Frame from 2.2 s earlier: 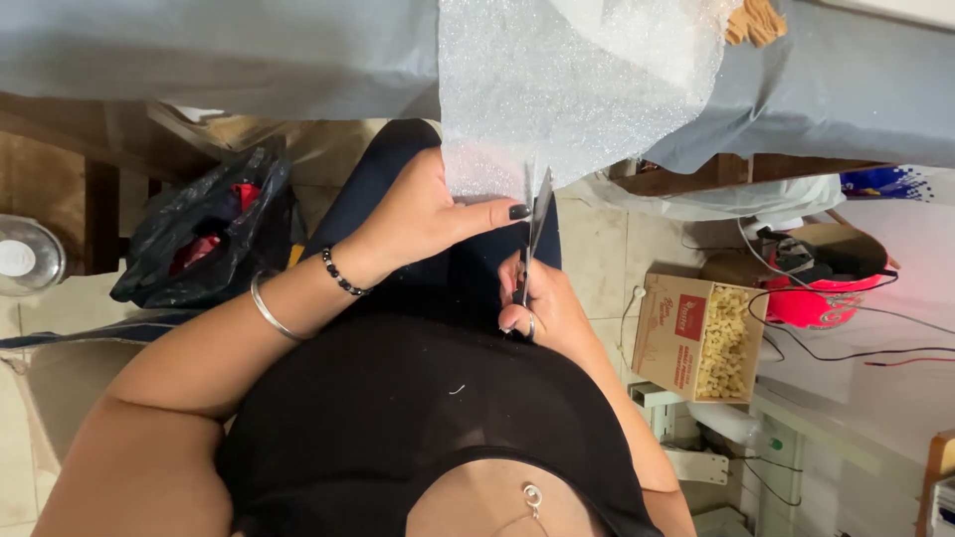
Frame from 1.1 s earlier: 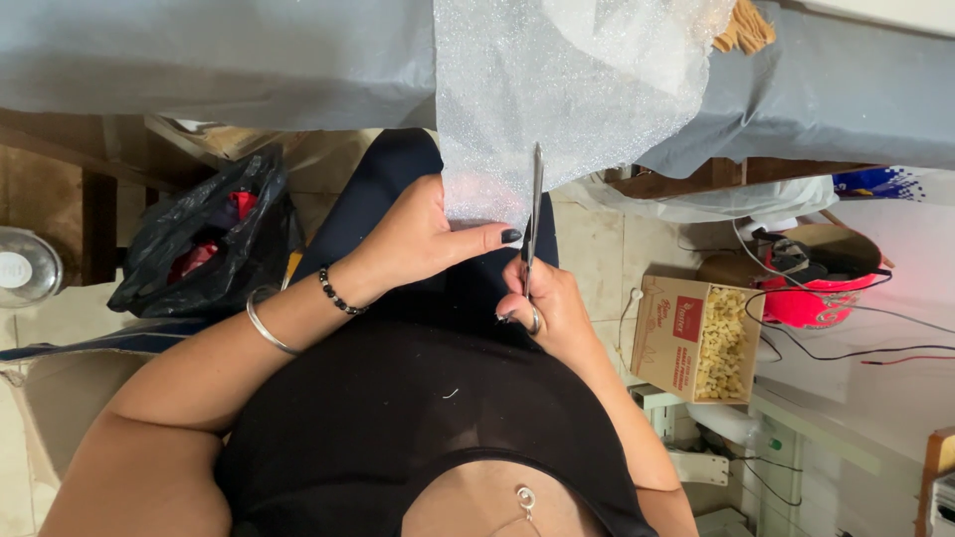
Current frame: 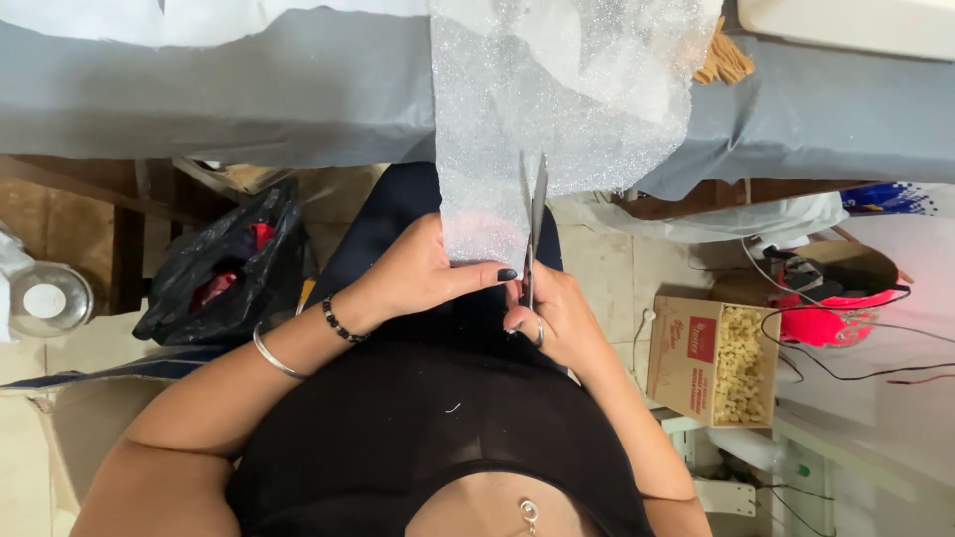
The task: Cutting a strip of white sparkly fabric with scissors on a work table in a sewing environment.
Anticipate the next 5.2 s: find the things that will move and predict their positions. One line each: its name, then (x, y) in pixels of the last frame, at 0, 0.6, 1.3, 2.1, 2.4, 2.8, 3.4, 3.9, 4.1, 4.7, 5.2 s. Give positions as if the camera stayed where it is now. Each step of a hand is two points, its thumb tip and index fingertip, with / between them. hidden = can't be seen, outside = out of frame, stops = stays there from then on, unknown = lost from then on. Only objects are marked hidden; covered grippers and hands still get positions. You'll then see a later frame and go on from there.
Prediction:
metal scissors: (530, 248) (531, 245) (540, 216) (543, 201) (543, 191) (545, 193) (544, 185) (550, 188) (548, 178) (543, 172) (540, 213)
white sparkly fabric sheet: (552, 107) (554, 104) (561, 78) (568, 59) (567, 53) (571, 51) (603, 19) (594, 43) (602, 28) (631, 2) (602, 14)
left hand: (510, 275)/(514, 241) (510, 275)/(511, 241) (510, 288)/(515, 251) (503, 286)/(507, 256) (500, 287)/(504, 255) (496, 280)/(501, 250) (529, 101)/(463, 149) outside outside outside outside
right hand: (506, 327)/(514, 303) (505, 315)/(521, 305) (513, 296)/(521, 274) (521, 283)/(533, 267) (522, 269)/(522, 253) (520, 263)/(528, 267) (533, 250)/(532, 255) (550, 263)/(535, 259) (552, 254)/(528, 248) (545, 245)/(518, 236) (546, 286)/(515, 268)

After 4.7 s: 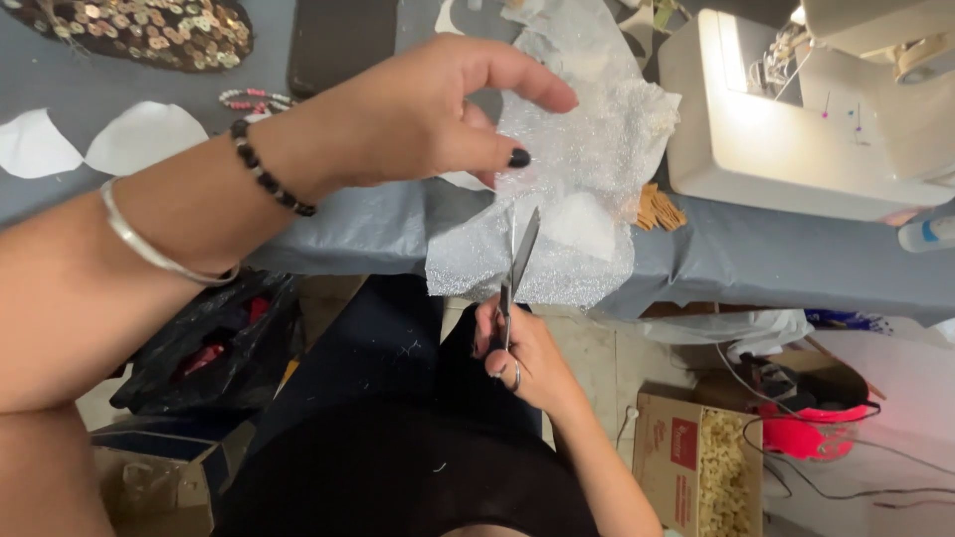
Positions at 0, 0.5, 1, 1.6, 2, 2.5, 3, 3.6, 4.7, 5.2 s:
metal scissors: (507, 292) (505, 324) (504, 309) (499, 299) (501, 301) (498, 293) (501, 290) (499, 280) (489, 281) (493, 270)
white sparkly fabric sheet: (564, 191) (548, 191) (557, 202) (558, 200) (558, 201) (554, 195) (552, 198) (554, 199) (567, 212) (566, 210)
left hand: (505, 158)/(566, 116) (488, 154)/(539, 77) (483, 190)/(499, 153) (466, 170)/(506, 105) (458, 175)/(510, 107) (450, 175)/(503, 103) (444, 188)/(503, 120) (444, 187)/(499, 116) (441, 227)/(481, 155) (436, 240)/(474, 167)
right hand: (501, 359)/(485, 342) (503, 393)/(483, 370) (495, 376)/(486, 356) (476, 363)/(493, 357) (483, 363)/(489, 357) (479, 358)/(493, 350) (501, 356)/(489, 342) (479, 335)/(494, 341) (474, 346)/(489, 341) (476, 335)/(490, 334)

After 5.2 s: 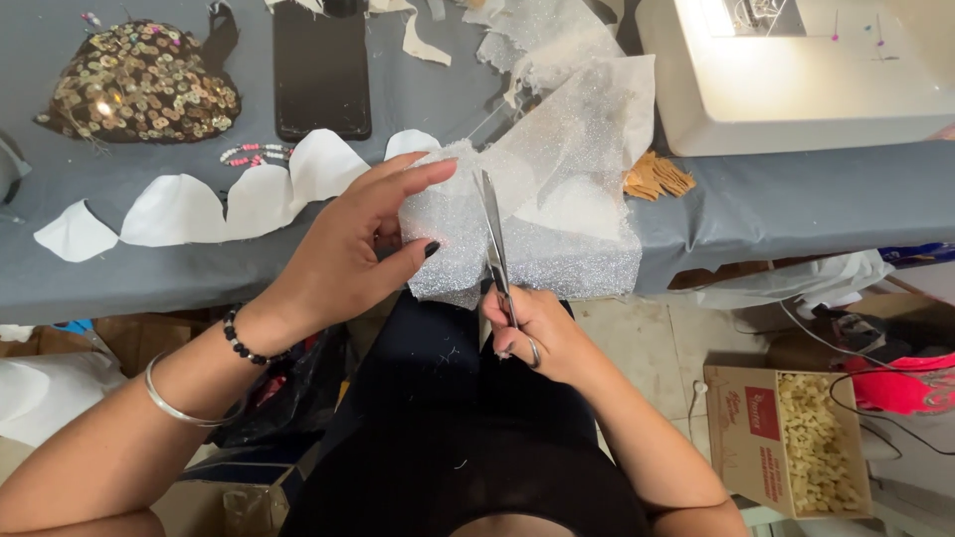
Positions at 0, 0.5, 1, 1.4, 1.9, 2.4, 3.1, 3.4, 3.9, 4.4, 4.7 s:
metal scissors: (498, 264) (493, 249) (493, 243) (489, 238) (489, 237) (487, 238) (489, 238) (493, 236) (729, 302) (688, 335) (755, 406)
white sparkly fabric sheet: (546, 194) (539, 192) (533, 193) (529, 191) (530, 190) (545, 194) (545, 194) (545, 194) (545, 194) (542, 251) (511, 399)
white sparkly fabric strip: hidden hidden hidden hidden hidden (420, 235) (323, 196) (333, 174) (332, 234) stops
left hand: (427, 246)/(448, 170) (419, 256)/(445, 178) (413, 252)/(438, 174) (411, 252)/(433, 171) (407, 253)/(429, 171) (408, 262)/(437, 188) (305, 140)/(330, 40) (276, 64)/outside (480, 345)/(474, 298) (552, 350)/(562, 341) (554, 480)/(575, 469)
right hand: (492, 330)/(507, 327) (488, 312)/(499, 312) (490, 303)/(502, 308) (482, 295)/(502, 310) (478, 294)/(501, 308) (483, 280)/(499, 301) (508, 295)/(496, 301) (514, 294)/(494, 297) (724, 389)/(652, 325) (610, 338)/(637, 324) (650, 454)/(701, 432)

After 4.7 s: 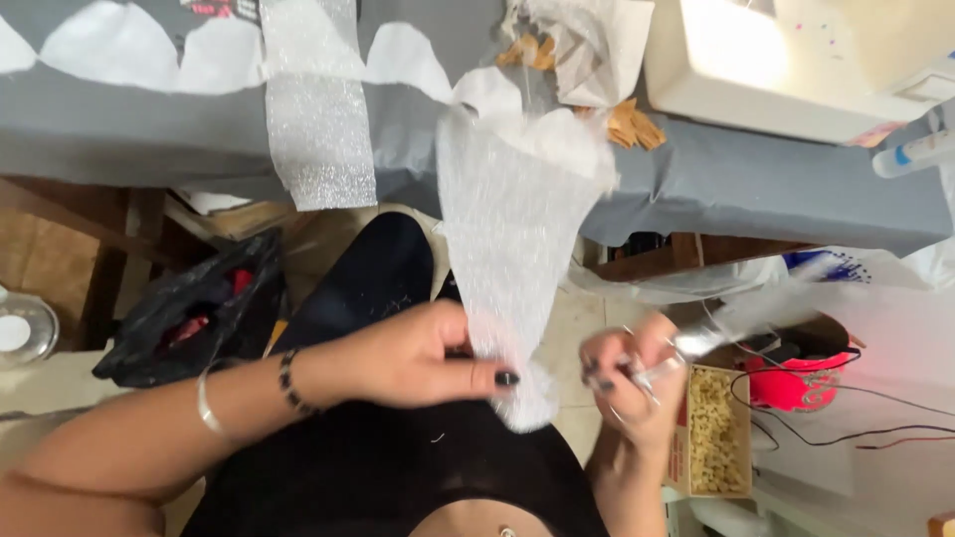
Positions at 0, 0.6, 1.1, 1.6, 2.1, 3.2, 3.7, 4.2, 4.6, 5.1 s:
metal scissors: (698, 340) (692, 349) outside (655, 189) (620, 298) (511, 305) stops
white sparkly fabric sheet: (515, 231) (525, 359) outside (489, 107) (481, 127) (494, 141) stops
left hand: (516, 380)/(536, 374) (502, 452)/(515, 448) outside (486, 228)/(480, 209) (493, 251)/(488, 231) (500, 271)/(499, 257) (498, 271)/(499, 254) (501, 271)/(498, 253) (502, 269)/(499, 252) (502, 277)/(499, 263)
right hand: (599, 382)/(646, 366) (608, 417)/(636, 398) outside (560, 214)/(601, 218) (551, 326)/(568, 299) (487, 372)/(494, 350) (488, 374)/(493, 351) (485, 369)/(492, 351) (485, 378)/(498, 362) (493, 384)/(493, 356)

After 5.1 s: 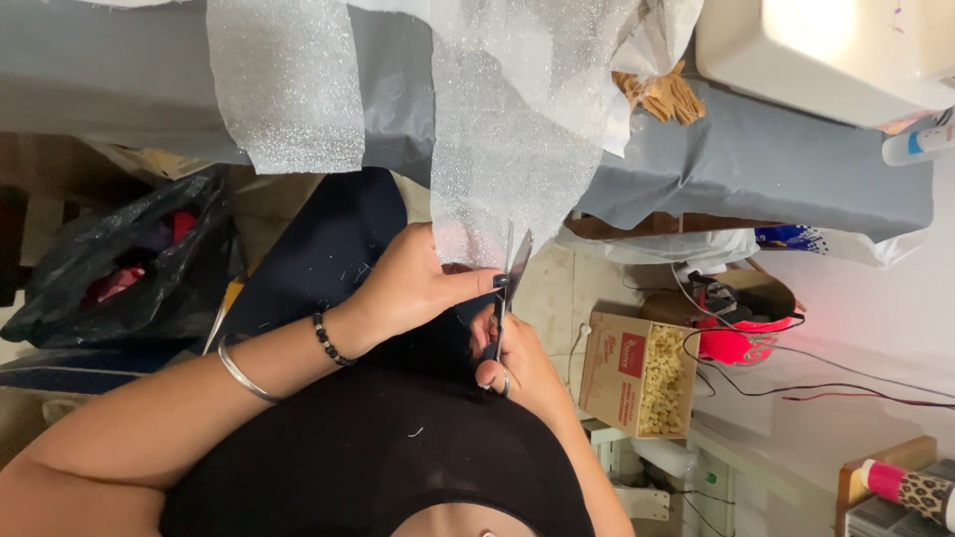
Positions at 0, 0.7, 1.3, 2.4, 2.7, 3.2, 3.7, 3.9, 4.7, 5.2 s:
metal scissors: (503, 300) (505, 299) (507, 302) (512, 289) (513, 287) (516, 272) (520, 277) (519, 262) (520, 286) (517, 277)
left hand: (504, 274)/(499, 255) (490, 294)/(489, 268) (491, 294)/(491, 254) (492, 302)/(491, 263) (494, 315)/(499, 271) (483, 321)/(487, 278) (477, 326)/(486, 282) (476, 329)/(486, 288) (484, 294)/(492, 265) (482, 307)/(489, 280)
right hand: (484, 386)/(480, 345) (490, 386)/(483, 345) (481, 380)/(493, 358) (488, 361)/(498, 349) (490, 364)/(496, 340) (489, 339)/(500, 330) (501, 359)/(504, 326) (501, 347)/(507, 314) (502, 375)/(496, 323) (496, 348)/(498, 322)

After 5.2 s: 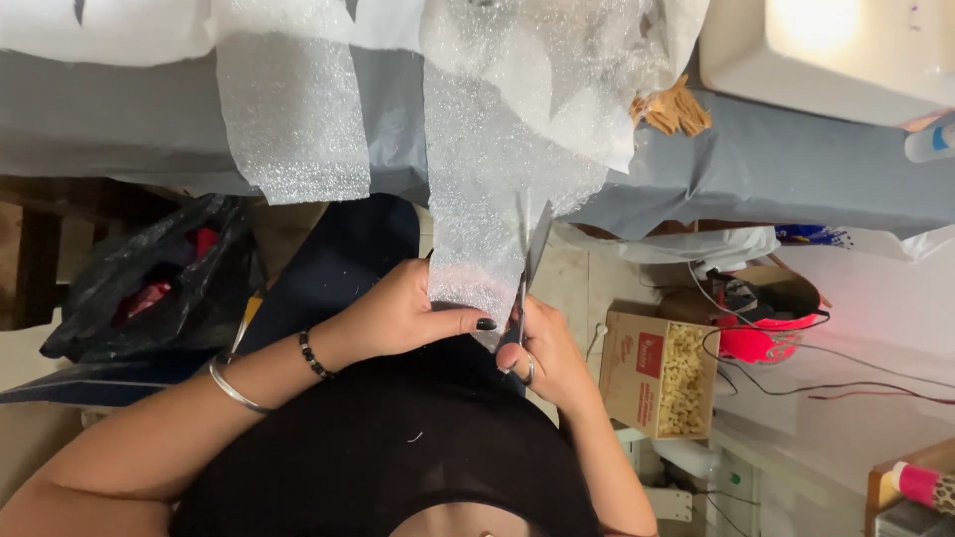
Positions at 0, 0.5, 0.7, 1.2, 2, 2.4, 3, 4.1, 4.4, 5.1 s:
metal scissors: (524, 289) (528, 282) (530, 276) (531, 268) (526, 264) (527, 263) (525, 257) (521, 221) (519, 215) (544, 200)
white sparkly fabric sheet: (516, 142) (517, 142) (524, 140) (524, 142) (520, 136) (520, 138) (516, 137) (522, 147) (517, 148) (550, 138)
left hand: (488, 322)/(496, 294) (480, 331)/(485, 286) (474, 332)/(479, 288) (474, 335)/(479, 284) (466, 337)/(470, 295) (465, 339)/(470, 297) (462, 340)/(474, 294) (448, 344)/(448, 307) (447, 339)/(442, 306) (564, 2)/(551, 12)
right hand: (503, 362)/(506, 333) (508, 361)/(511, 333) (507, 354)/(512, 330) (508, 351)/(516, 328) (507, 349)/(505, 315) (507, 344)/(510, 312) (495, 335)/(513, 319) (499, 308)/(510, 287) (495, 295)/(503, 289) (513, 289)/(514, 259)

